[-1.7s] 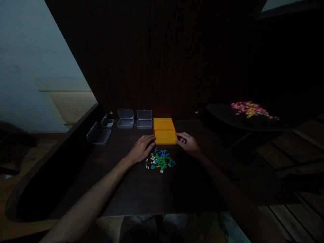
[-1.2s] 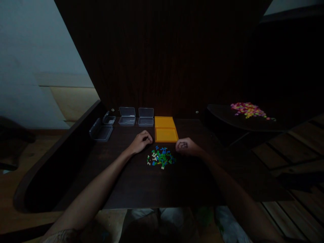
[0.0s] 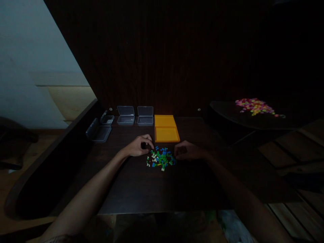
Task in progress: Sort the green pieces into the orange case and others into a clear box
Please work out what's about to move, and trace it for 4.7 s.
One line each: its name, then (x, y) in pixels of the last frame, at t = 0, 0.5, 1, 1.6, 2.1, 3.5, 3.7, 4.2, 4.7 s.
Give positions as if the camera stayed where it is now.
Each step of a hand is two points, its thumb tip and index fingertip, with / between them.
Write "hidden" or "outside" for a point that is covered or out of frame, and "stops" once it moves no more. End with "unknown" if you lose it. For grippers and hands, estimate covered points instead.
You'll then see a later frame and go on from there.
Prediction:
right hand: (176, 160)/(176, 158) (176, 160)/(177, 158) (175, 159)/(175, 158) (175, 160)/(175, 159) (176, 161)/(175, 160) (179, 165)/(177, 162) (179, 166)/(179, 162) (182, 164)/(181, 160) (183, 162)/(182, 159)

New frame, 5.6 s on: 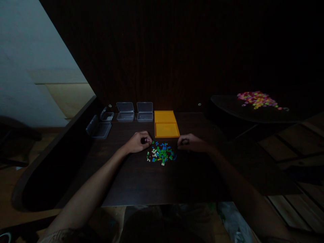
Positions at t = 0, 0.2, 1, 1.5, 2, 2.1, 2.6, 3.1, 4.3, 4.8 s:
right hand: (177, 150)/(180, 147) (175, 146)/(177, 145) (174, 148)/(173, 146) stops

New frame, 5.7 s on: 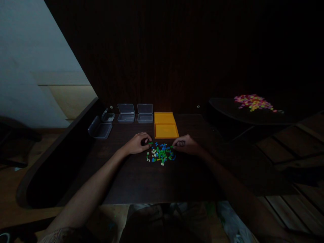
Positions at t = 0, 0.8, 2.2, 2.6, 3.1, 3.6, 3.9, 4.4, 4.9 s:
small green piece: (172, 147) (173, 129) stops
right hand: (173, 149)/(173, 148) (173, 129)/(174, 130) (177, 126)/(174, 125) (182, 127)/(180, 126) (182, 129)/(180, 128) stops

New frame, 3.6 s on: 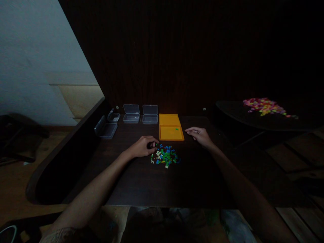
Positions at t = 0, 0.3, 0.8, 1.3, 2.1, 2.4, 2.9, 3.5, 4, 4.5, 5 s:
small green piece: hidden hidden hidden hidden (165, 147) (165, 147) (165, 148) (179, 131) stops
left hand: (156, 148)/(159, 144) (156, 145)/(156, 144) (153, 147)/(156, 144) (150, 146)/(151, 147) (162, 149)/(163, 150) (163, 149)/(163, 150) (164, 150)/(164, 151) (154, 145)/(156, 144) stops
right hand: (187, 132)/(184, 132) (187, 132)/(185, 132) (187, 132)/(184, 132) (187, 133)/(184, 132) (170, 147)/(166, 146) (168, 148)/(165, 148) (167, 149)/(165, 149) (181, 130)/(180, 132) (179, 131)/(178, 132) (179, 131)/(178, 132) (179, 132)/(175, 130)

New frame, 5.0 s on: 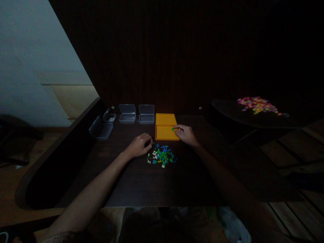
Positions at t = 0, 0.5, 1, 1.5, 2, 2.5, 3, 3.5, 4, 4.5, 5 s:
small green piece: hidden hidden hidden hidden hidden (158, 142) (174, 131) stops
left hand: (150, 144)/(152, 145) (151, 144)/(152, 145) (151, 144)/(152, 145) (151, 144)/(152, 145) (157, 144)/(157, 145) (157, 143)/(158, 144) (159, 150)/(162, 148) (159, 152)/(161, 151) (157, 152)/(161, 151) (155, 154)/(160, 151) (156, 154)/(159, 153)
right hand: (176, 131)/(172, 130) (175, 131)/(172, 128) (176, 132)/(173, 130) (178, 128)/(175, 128) (160, 145)/(156, 143) (160, 144)/(157, 144) (175, 131)/(174, 131) stops

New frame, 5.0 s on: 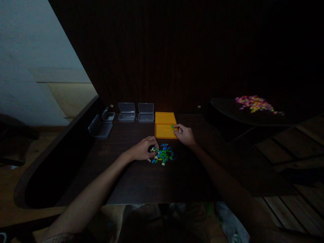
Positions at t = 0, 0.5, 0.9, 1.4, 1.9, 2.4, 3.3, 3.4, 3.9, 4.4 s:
small green piece: hidden hidden hidden (157, 143) (158, 142) (175, 130) (172, 132) stops
small green piece: hidden hidden hidden hidden hidden hidden hidden (157, 145) (157, 138) (159, 140)
left hand: (156, 152)/(158, 151) (156, 149)/(158, 149) (155, 151)/(158, 151) (159, 146)/(159, 142) (160, 145)/(158, 140) (157, 150)/(158, 149) (158, 149)/(158, 150) (158, 146)/(157, 147) (159, 138)/(156, 139) (160, 141)/(158, 142)
right hand: (175, 131)/(173, 129) (167, 139)/(163, 138) (162, 148)/(161, 149) (160, 148)/(159, 147) (160, 145)/(158, 145) (176, 130)/(175, 130) (179, 128)/(176, 130) (178, 129)/(175, 130) (160, 143)/(157, 139) (162, 142)/(158, 141)

